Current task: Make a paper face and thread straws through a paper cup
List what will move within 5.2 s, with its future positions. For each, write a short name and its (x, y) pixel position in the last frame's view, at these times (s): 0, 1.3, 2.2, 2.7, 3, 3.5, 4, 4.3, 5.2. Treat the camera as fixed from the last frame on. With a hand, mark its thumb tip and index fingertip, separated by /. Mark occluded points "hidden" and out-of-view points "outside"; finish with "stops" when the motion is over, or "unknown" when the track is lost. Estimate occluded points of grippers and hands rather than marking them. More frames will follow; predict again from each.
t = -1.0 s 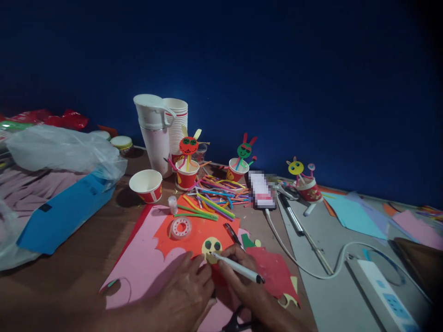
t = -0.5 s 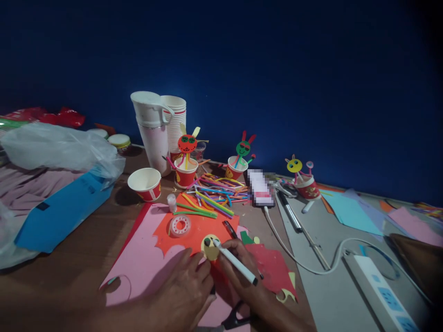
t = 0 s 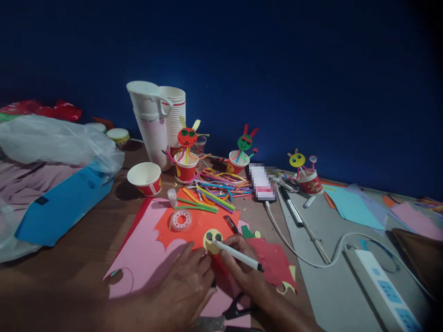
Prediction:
right hand: (223, 251)/(224, 249) (223, 251)/(226, 254) (225, 250)/(230, 256) (226, 251)/(231, 256) (226, 250)/(230, 254) stops

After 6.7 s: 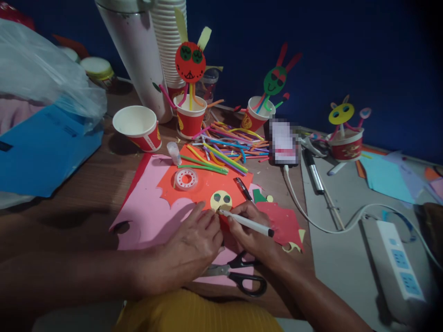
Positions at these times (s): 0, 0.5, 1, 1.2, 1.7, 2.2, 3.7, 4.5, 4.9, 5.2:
white marker pen with black end: (248, 223) (248, 224) (256, 221) (257, 219) (253, 220) (251, 220) (255, 222) (265, 228) (257, 224) (254, 223)
right hand: (229, 216)/(233, 218) (230, 217)/(233, 219) (235, 214)/(239, 215) (236, 212)/(240, 213) (233, 213)/(237, 215) (232, 213)/(236, 214) (235, 215)/(241, 219) (250, 220)/(247, 215) (243, 218)/(242, 212) (248, 219)/(243, 214)

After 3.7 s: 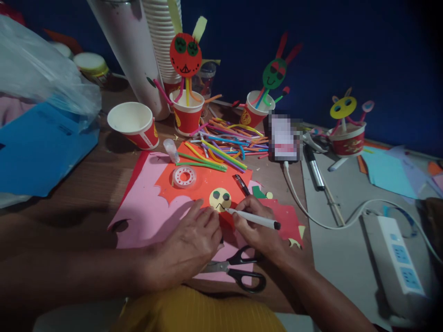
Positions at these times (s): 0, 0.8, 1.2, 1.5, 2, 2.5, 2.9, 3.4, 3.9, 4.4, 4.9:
white marker pen with black end: (254, 219) (264, 225) (256, 221) (253, 220) (252, 218) (251, 214) stops
right hand: (234, 212)/(240, 216) (249, 217)/(246, 212) (241, 215)/(241, 210) (246, 216)/(241, 212) (237, 215)/(236, 209) (238, 211)/(239, 213) stops

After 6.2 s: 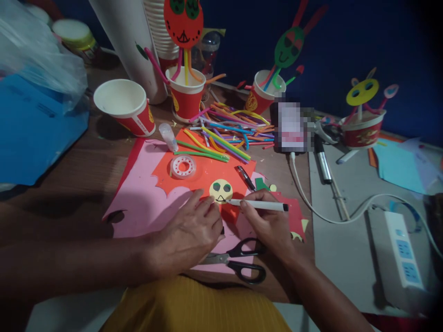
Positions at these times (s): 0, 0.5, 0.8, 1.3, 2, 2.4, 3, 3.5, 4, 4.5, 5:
white marker pen with black end: (258, 205) (260, 203) (274, 202) (248, 217) (251, 216) (254, 217) (260, 216) (258, 217) (257, 218) (263, 213) (258, 215)
right hand: (243, 202)/(246, 205) (245, 200)/(248, 204) (256, 199)/(256, 195) (237, 207)/(235, 200) (239, 207)/(237, 200) (239, 207)/(241, 201) (240, 207)/(246, 213) (238, 206)/(243, 210) (236, 208)/(241, 211) (242, 204)/(246, 208) (238, 207)/(242, 209)

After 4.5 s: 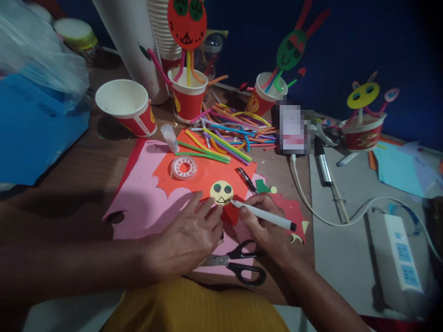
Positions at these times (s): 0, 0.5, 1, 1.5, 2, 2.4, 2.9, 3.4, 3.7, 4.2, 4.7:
white marker pen with black end: (264, 215) (259, 217) (264, 215) (266, 213) (255, 211) (254, 212) (253, 212) (252, 214) (253, 215) (254, 217) (257, 217)
right hand: (243, 206)/(247, 210) (239, 209)/(243, 211) (242, 207)/(246, 210) (245, 206)/(248, 204) (235, 205)/(237, 204) (235, 204)/(236, 204) (234, 205)/(235, 203) (234, 206)/(235, 204) (233, 208)/(236, 208) stops

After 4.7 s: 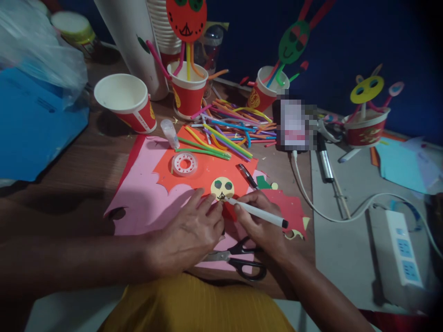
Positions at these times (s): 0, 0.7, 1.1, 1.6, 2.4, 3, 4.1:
white marker pen with black end: (258, 212) (255, 209) (254, 210) (255, 212) (262, 208) (264, 209) (282, 202)
right hand: (236, 205)/(239, 206) (235, 201)/(235, 198) (234, 202)/(235, 201) (235, 204)/(237, 206) (240, 202)/(242, 200) (255, 205)/(248, 193) (265, 199)/(254, 194)

